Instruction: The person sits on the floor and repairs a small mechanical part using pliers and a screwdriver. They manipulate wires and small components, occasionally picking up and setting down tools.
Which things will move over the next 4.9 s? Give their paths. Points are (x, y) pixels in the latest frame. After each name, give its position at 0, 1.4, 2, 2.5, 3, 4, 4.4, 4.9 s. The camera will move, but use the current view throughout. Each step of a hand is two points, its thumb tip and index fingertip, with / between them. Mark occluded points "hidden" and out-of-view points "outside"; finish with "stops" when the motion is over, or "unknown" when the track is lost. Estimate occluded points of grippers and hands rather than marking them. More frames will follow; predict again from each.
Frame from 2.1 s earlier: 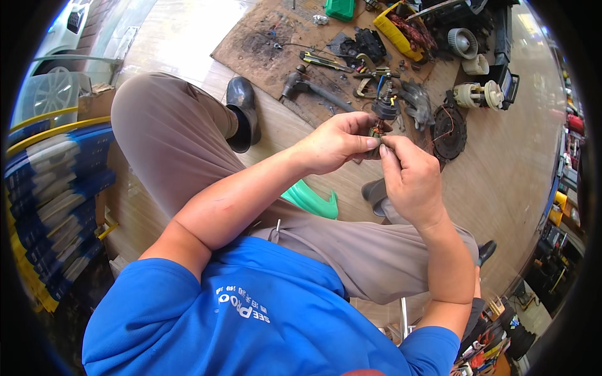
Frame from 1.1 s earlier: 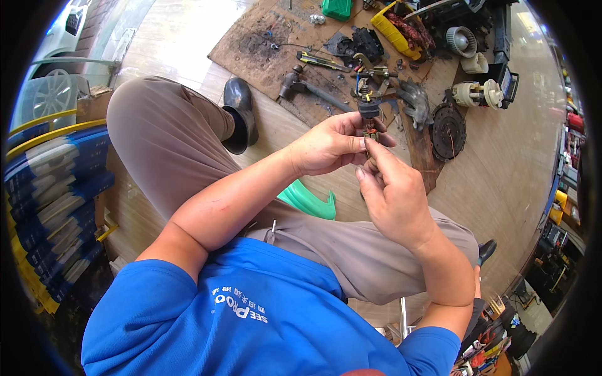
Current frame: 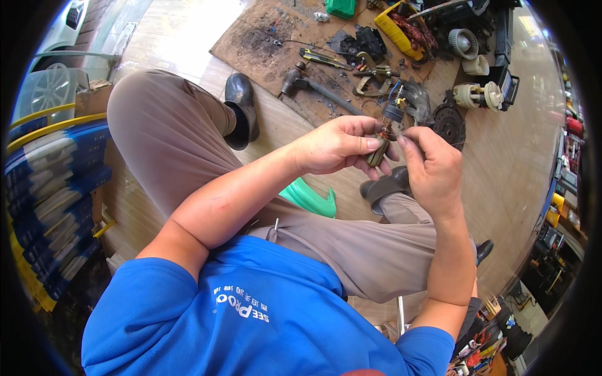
small motor armature with black end cap: (386, 134) (382, 131) (381, 130) (378, 127) (377, 125) (370, 113) (367, 112) (354, 105)
thin copper wire: (440, 135) (449, 143) (450, 144) (451, 145) (449, 140) (384, 122) (385, 119) hidden
left hand: (379, 139)/(396, 136) (377, 140)/(397, 128) (379, 137)/(395, 126) (381, 141)/(387, 126) (382, 146)/(387, 125) (374, 122)/(377, 113) (373, 119)/(373, 114) (362, 112)/(362, 107)
right hand: (404, 140)/(406, 138) (389, 154)/(392, 145) (391, 153)/(394, 142) (398, 149)/(398, 138) (399, 145)/(399, 137) (409, 129)/(411, 114) (371, 167)/(374, 161) (346, 133)/(353, 129)

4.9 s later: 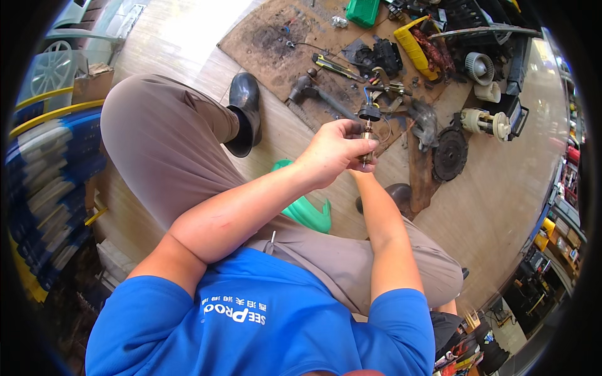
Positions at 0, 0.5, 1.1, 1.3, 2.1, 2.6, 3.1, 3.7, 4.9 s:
yellow-handled cutting pliers: hidden hidden hidden (384, 168) (375, 174) (371, 177) (372, 176) (370, 177) (367, 180)
thin copper wire: hidden hidden (392, 123) (398, 114) (406, 113) (411, 113) (411, 120) (412, 120) (400, 126)
left hand: (376, 143)/(374, 134) (372, 140)/(370, 132) (365, 138)/(364, 127) (370, 138)/(369, 124) (369, 157)/(372, 134) (371, 158)/(375, 135) (369, 158)/(375, 135) (366, 154)/(375, 131) (366, 153)/(374, 127)
right hand: (349, 145)/(356, 141) (346, 145)/(352, 141) (356, 150)/(357, 149) (379, 172)/(372, 169) (373, 190)/(356, 181) (370, 193)/(349, 181) (375, 188)/(350, 178) (375, 188)/(347, 179) (377, 179)/(357, 183)

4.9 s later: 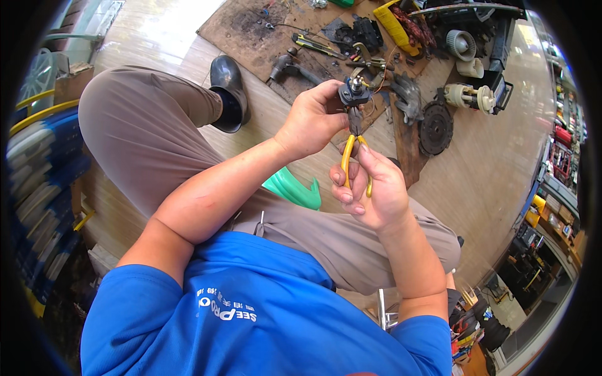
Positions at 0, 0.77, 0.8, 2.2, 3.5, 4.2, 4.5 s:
small motor armature with black end cap: (353, 98) (359, 110) (359, 111) (360, 107) (300, 56) (335, 102) (334, 103)
yellow-handled cutting pliers: (356, 143) (364, 152) (365, 153) (379, 142) (412, 134) (376, 125) (384, 125)
thin copper wire: (384, 89) (391, 119) (391, 120) (388, 103) (436, 144) (358, 113) (440, 130)
left hand: (352, 118)/(358, 92) (348, 134)/(370, 109) (348, 135)/(370, 111) (360, 130)/(365, 117) (313, 58)/(312, 54) (346, 118)/(347, 107) (346, 116)/(347, 107)
right hand: (365, 141)/(345, 146) (367, 153)/(356, 165) (369, 154)/(357, 166) (377, 152)/(374, 142) (394, 127)/(396, 125) (355, 118)/(356, 113) (361, 117)/(361, 112)

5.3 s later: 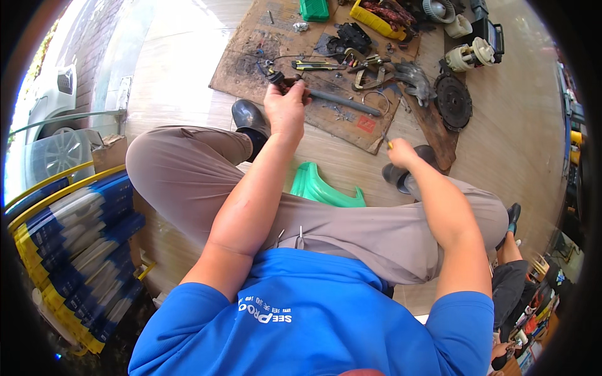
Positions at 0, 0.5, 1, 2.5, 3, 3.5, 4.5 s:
small motor armature with black end cap: (287, 86) (302, 90) (299, 103) (324, 107) stops
yellow-handled cutting pliers: (388, 144) (358, 140) stops
thin copper wire: hidden hidden hidden hidden (416, 29) (425, 1) outside
left hand: (300, 82)/(295, 81) (318, 92)/(314, 89) (312, 111)/(310, 109) (372, 63)/(379, 65) (419, 32)/(428, 33) (430, 20)/(432, 28) outside
right hand: (386, 149)/(388, 147) (376, 93)/(373, 68) (452, 72)/(452, 73) (426, 72)/(422, 67) (426, 34)/(422, 20) (440, 2)/outside (413, 11)/(400, 7)

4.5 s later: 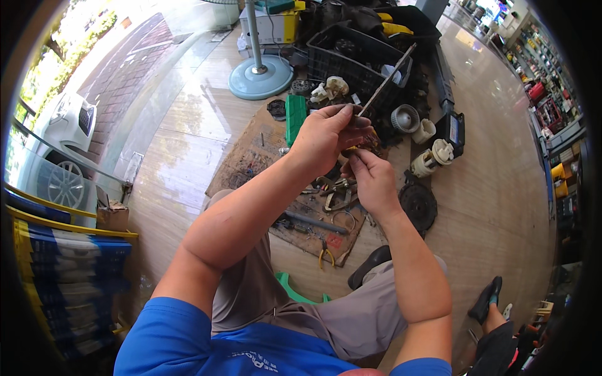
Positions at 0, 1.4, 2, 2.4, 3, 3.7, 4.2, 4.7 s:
thin copper wire: (356, 146) hidden hidden hidden hidden (370, 119) (362, 123) (365, 122)
left hand: (348, 104)/(359, 111) (235, 166)/(232, 168) (244, 207)/(244, 209) (243, 110)/(247, 113) (308, 59)/(322, 66) (359, 82)/(367, 88) (359, 85)/(368, 91) (363, 86)/(370, 93)
right hand: (351, 156)/(343, 153) (386, 159)/(391, 159) (399, 164)/(404, 168) (417, 156)/(419, 157) (429, 138)/(424, 135) (368, 130)/(364, 132) (359, 133)/(355, 134) (357, 133)/(356, 122)

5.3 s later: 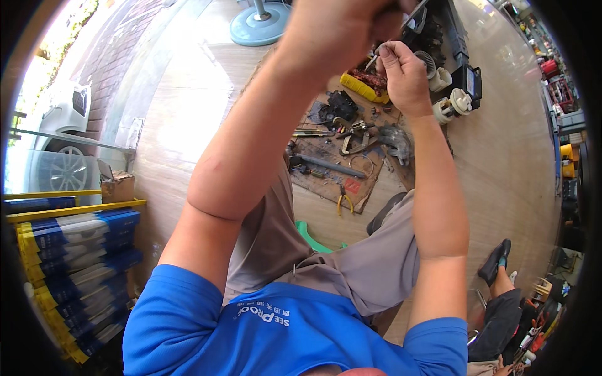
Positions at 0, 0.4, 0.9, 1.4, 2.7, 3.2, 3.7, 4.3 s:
thin copper wire: (380, 47) (402, 106) (248, 41) (206, 83) (401, 112) (480, 179) hidden hidden
left hand: outside outside (90, 16)/(86, 15) (92, 68)/(83, 72) (181, 23)/(182, 24) outside outside (48, 107)/(48, 105)
right hand: (378, 50)/(375, 56) (399, 93)/(398, 97) (365, 95)/(367, 94) (332, 61)/(331, 59) (512, 213)/(511, 219) (524, 342)/(526, 338) unknown

